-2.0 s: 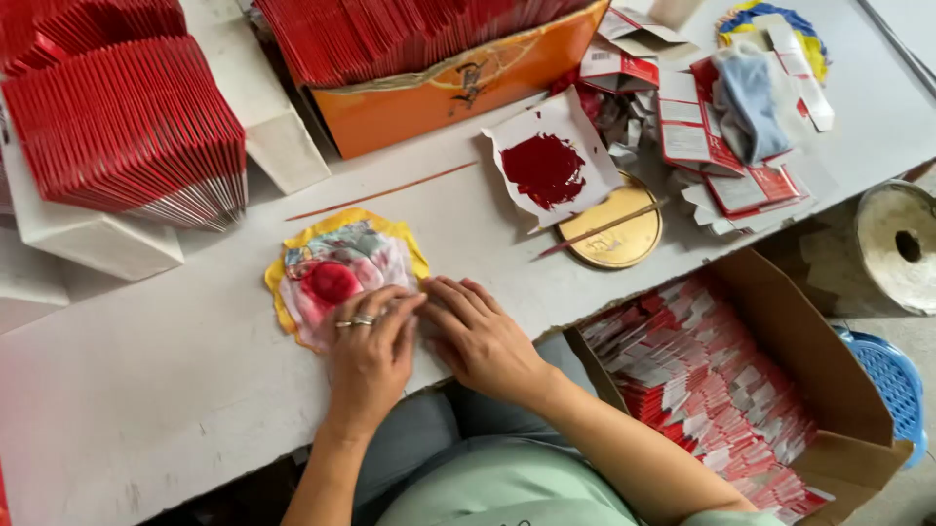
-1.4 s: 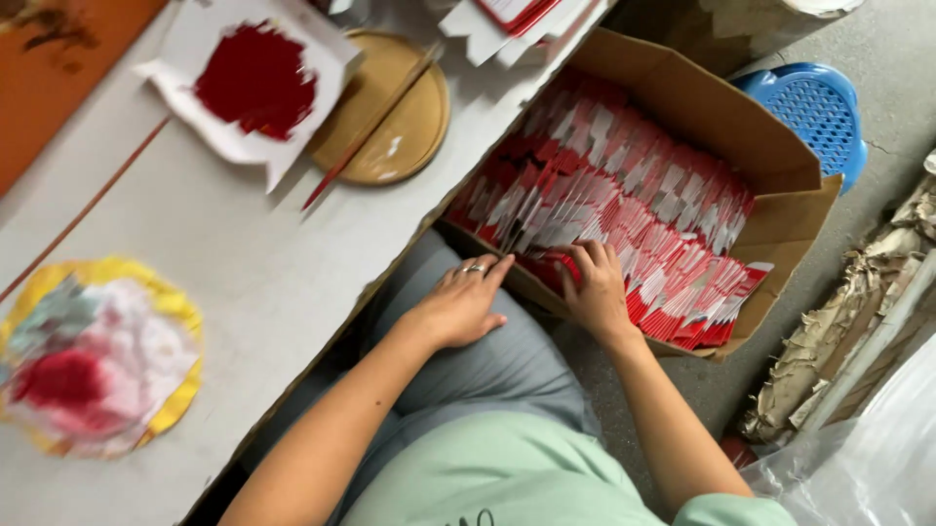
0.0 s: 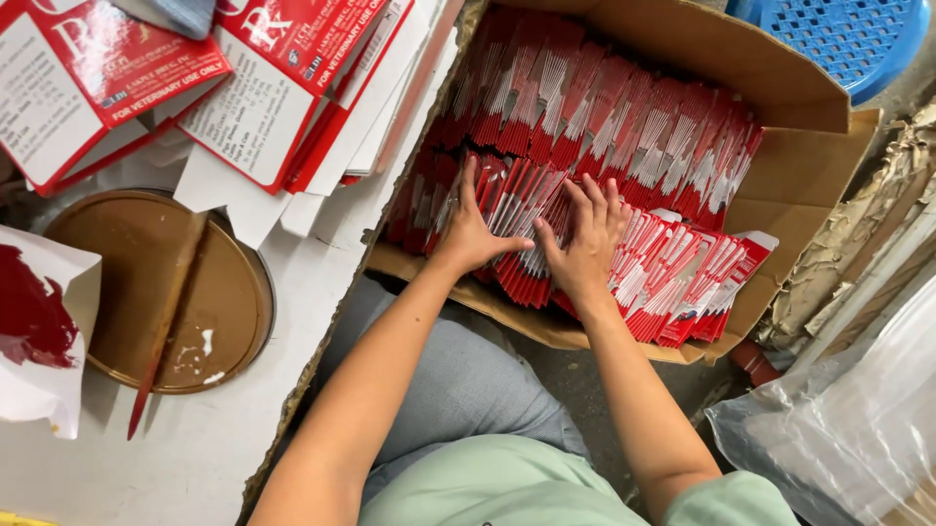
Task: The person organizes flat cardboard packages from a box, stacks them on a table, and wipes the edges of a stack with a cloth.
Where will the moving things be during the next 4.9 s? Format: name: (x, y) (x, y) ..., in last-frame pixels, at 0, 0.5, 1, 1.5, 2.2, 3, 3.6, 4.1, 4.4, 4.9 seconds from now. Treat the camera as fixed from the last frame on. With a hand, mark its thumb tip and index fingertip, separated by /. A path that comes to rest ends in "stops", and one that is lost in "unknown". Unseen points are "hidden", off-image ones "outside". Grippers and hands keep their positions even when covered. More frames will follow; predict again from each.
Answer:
stack of flat red-and-white cardboard packages: (505, 212) (507, 204) (495, 213) (502, 243) outside outside (422, 410) (455, 212) (470, 180) (478, 186)
left hand: (530, 247)/(463, 155) (501, 220)/(475, 158) (498, 255)/(475, 186) (474, 280)/(472, 227) outside outside (373, 441)/(390, 414) (443, 243)/(441, 178) (473, 207)/(507, 152) (485, 207)/(494, 182)
right hand: (537, 222)/(571, 183) (557, 241)/(548, 234) (523, 226)/(508, 166) (516, 264)/(508, 215) outside outside (459, 239)/(434, 205) (520, 301)/(472, 235) (504, 276)/(501, 222) (530, 255)/(534, 231)

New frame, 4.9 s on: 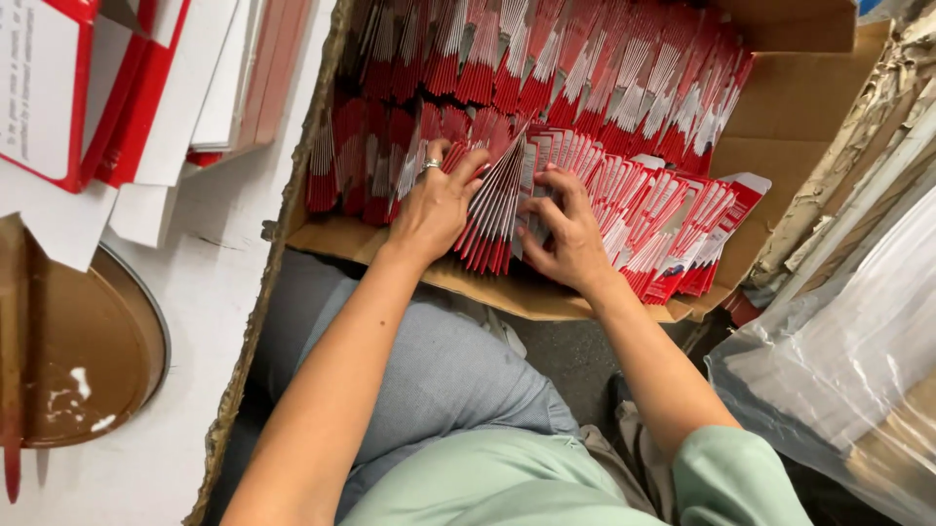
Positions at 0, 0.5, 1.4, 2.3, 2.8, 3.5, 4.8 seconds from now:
stack of flat red-and-white cardboard packages: (468, 161) (464, 163) (465, 158) (479, 196) (392, 121) (459, 139) (425, 137)
left hand: (475, 182)/(484, 156) (474, 179)/(481, 150) (462, 193)/(475, 151) (409, 160)/(409, 110) (412, 144)/(387, 123) (450, 186)/(438, 130) (423, 149)/(361, 120)
right hand: (522, 230)/(525, 206) (529, 226)/(529, 201) (514, 216)/(505, 198) (519, 218)/(520, 188) (412, 146)/(430, 61) (500, 244)/(497, 216) (485, 165)/(477, 143)

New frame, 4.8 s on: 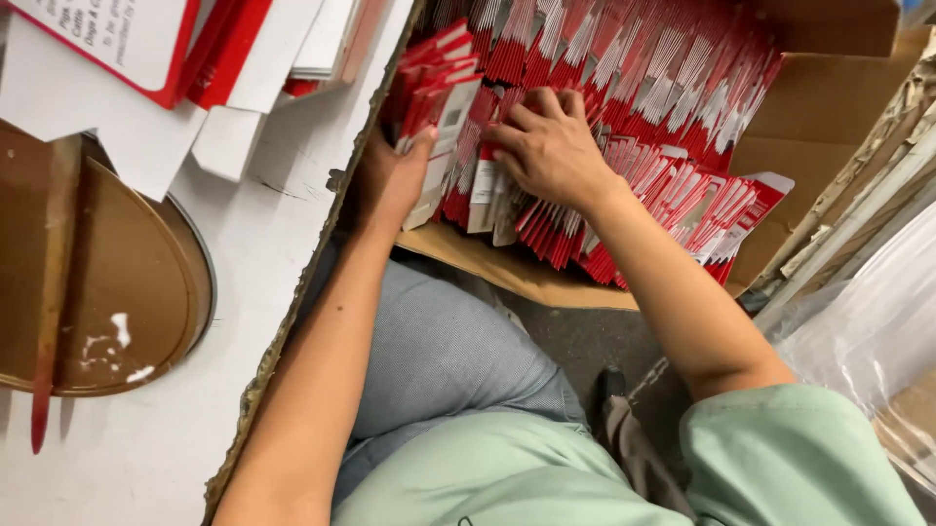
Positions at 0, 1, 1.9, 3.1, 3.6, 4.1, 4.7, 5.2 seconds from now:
stack of flat red-and-white cardboard packages: (436, 117) (457, 111) (450, 107) (456, 127) (496, 126) (514, 157) (601, 453) outside
left hand: (433, 129)/(371, 94) (457, 122)/(404, 66) (453, 124)/(405, 69) (455, 147)/(404, 94) (520, 179)/(466, 91) (488, 193)/(470, 128) outside outside
right hand: (497, 147)/(491, 124) (574, 151)/(583, 114) (567, 158)/(591, 142) (539, 175)/(508, 172) (502, 155)/(527, 107) (543, 213)/(600, 109) (795, 249)/(790, 151) outside

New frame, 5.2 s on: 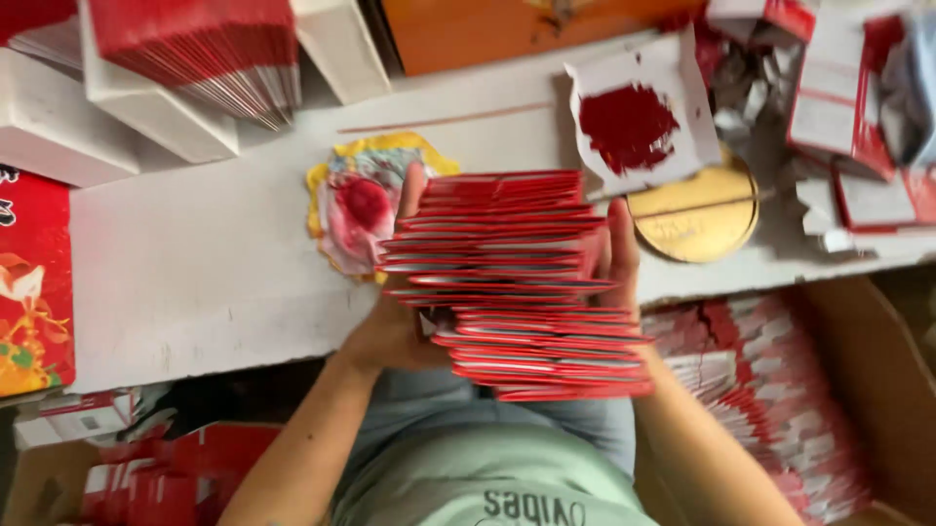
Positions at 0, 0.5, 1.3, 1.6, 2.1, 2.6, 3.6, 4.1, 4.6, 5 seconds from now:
stack of flat red-and-white cardboard packages: (512, 285) (456, 255) (414, 262) (412, 266) (431, 259) (421, 250) (433, 235) (410, 217) (359, 251) (394, 226)
red-stained cloth with yellow edge: (373, 205) (261, 195) (250, 234) stops
left hand: (485, 352)/(478, 271) (350, 292)/(309, 218) (420, 325)/(318, 205) (410, 314)/(318, 187) (400, 326)/(301, 199) (408, 312)/(294, 190) (433, 302)/(329, 197) (420, 280)/(348, 181) (254, 294)/(287, 165) (320, 364)/(289, 164)
right hand: (625, 203)/(547, 197) (515, 297)/(528, 171) (428, 307)/(353, 195) (417, 322)/(343, 197) (494, 304)/(509, 143) (570, 260)/(509, 171) (323, 373)/(324, 193) (372, 296)/(290, 179) (387, 328)/(427, 220) (424, 306)/(479, 172)

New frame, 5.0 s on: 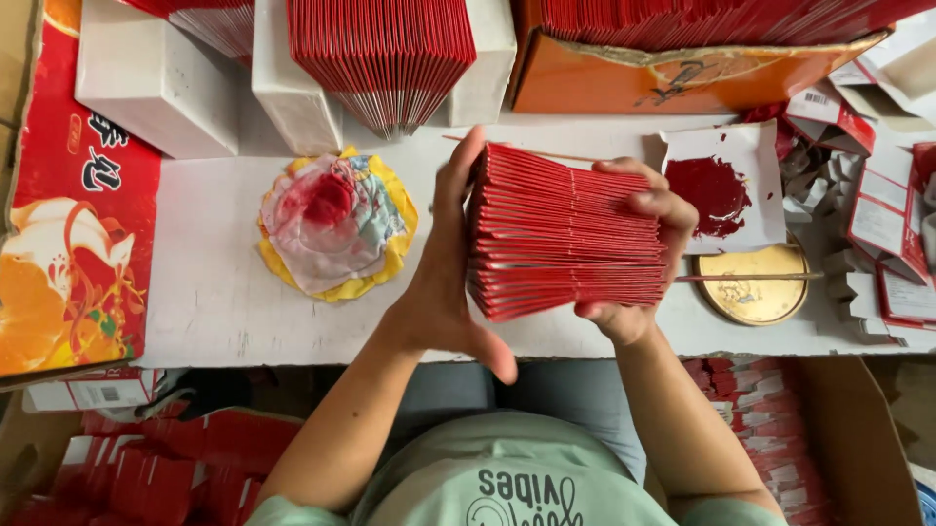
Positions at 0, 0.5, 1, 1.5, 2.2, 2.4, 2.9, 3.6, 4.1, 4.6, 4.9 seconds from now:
stack of flat red-and-white cardboard packages: (567, 234) (527, 232) (547, 240) (536, 259) (532, 264) (528, 268) (526, 259) (534, 285) (514, 273) (524, 273) (524, 269)
left hand: (497, 358)/(465, 157) (531, 329)/(429, 176) (538, 304)/(459, 113) (510, 317)/(552, 169) (457, 209)/(491, 213) (430, 188)/(472, 192) (386, 228)/(422, 184) (470, 251)/(464, 231) (460, 314)/(402, 231) (449, 312)/(412, 242) (469, 312)/(412, 242)
right hand: (569, 314)/(638, 198) (515, 342)/(528, 234) (555, 336)/(596, 162) (535, 316)/(558, 205) (551, 315)/(575, 196) (549, 315)/(575, 201) (571, 318)/(586, 202) (531, 350)/(580, 207) (543, 348)/(567, 226) (541, 339)/(571, 214) (548, 337)/(568, 229)

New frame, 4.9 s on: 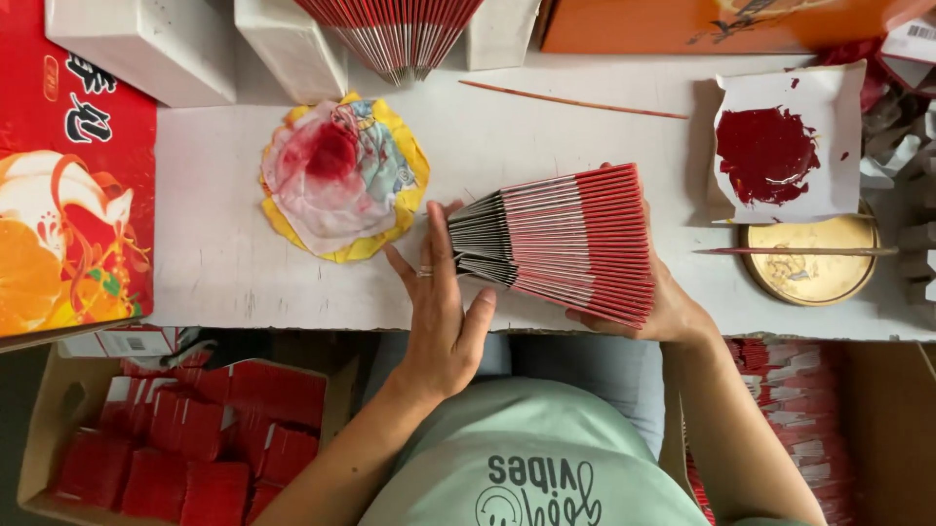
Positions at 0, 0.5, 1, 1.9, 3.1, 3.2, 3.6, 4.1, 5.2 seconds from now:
stack of flat red-and-white cardboard packages: (556, 244) (556, 246) (560, 239) (557, 258) (554, 236) (549, 240) (182, 321) (271, 271) (420, 253)
red-stained cloth with yellow edge: (344, 177) (344, 177) (344, 177) (344, 177) (344, 177) (344, 177) (344, 177) (417, 164) (484, 155)
left hand: (490, 290)/(429, 210) (515, 299)/(441, 199) (529, 297)/(471, 220) (535, 293)/(466, 239) (550, 313)/(471, 142) (543, 311)/(469, 140) (315, 323)/(196, 270) (295, 320)/(151, 264) (443, 289)/(402, 238)
right hand: (577, 318)/(610, 199) (553, 326)/(623, 173) (674, 331)/(629, 165) (637, 324)/(625, 186) (592, 303)/(657, 114) (581, 302)/(659, 130) (531, 203)/(520, 179) (426, 163)/(439, 133) (516, 205)/(495, 179)

